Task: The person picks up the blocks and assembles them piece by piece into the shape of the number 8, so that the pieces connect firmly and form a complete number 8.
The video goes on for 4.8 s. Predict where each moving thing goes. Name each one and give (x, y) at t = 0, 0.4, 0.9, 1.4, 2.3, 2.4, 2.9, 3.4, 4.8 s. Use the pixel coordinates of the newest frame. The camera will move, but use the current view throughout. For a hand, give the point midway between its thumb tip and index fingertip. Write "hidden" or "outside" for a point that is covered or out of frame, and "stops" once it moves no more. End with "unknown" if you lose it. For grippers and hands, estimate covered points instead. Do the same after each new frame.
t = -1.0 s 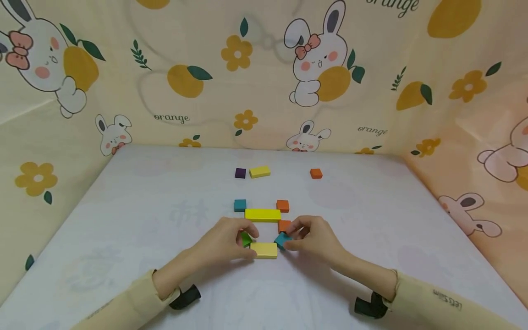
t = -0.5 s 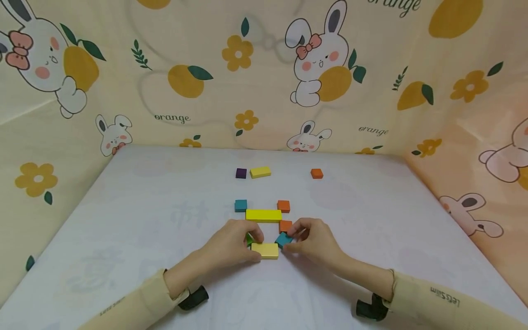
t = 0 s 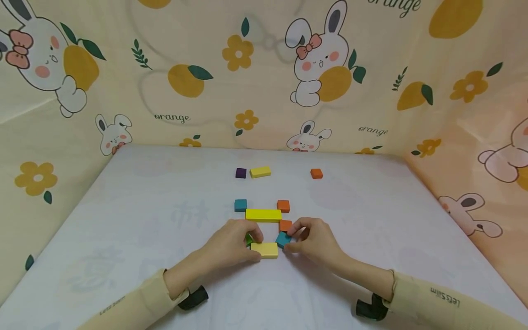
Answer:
left hand: (266, 251) (267, 250) (267, 251) (267, 251) (268, 245) (267, 244) (258, 225) (241, 184) (242, 170)
right hand: (292, 242) (292, 242) (294, 233) (293, 201) stops

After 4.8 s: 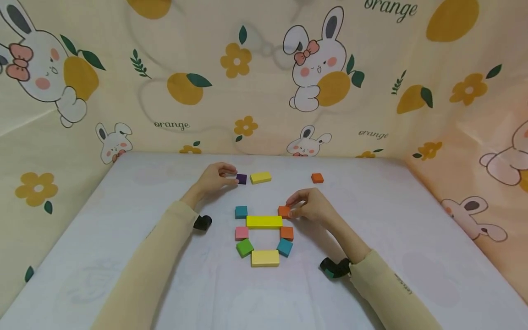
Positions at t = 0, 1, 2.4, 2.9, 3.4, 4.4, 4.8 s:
purple cube block: (241, 179) (241, 181) (242, 198) (245, 201) stops
left hand: (242, 176) (243, 179) (245, 194) (247, 197) (248, 197) (244, 207) (244, 208)

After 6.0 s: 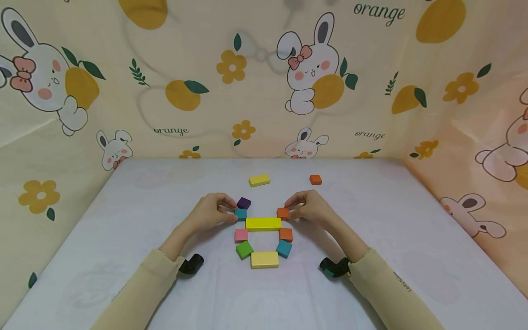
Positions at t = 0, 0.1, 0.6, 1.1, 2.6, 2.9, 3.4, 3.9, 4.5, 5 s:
orange cube block: (315, 180) (315, 180) (315, 180) (315, 180) (316, 180) (313, 180) (304, 181) (286, 193) (280, 195) (279, 198)
right hand: (292, 212) (292, 211) (302, 192) (323, 171) (322, 180) (320, 179) (310, 180) (293, 192) (286, 194) (285, 197)

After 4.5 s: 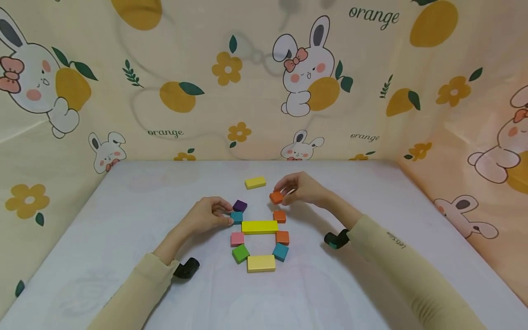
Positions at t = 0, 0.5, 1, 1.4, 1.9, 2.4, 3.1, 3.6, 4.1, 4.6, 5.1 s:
right hand: (283, 196) (281, 199) (281, 201) (283, 202) (282, 203) (282, 203) (281, 187) (271, 180) (266, 178) stops

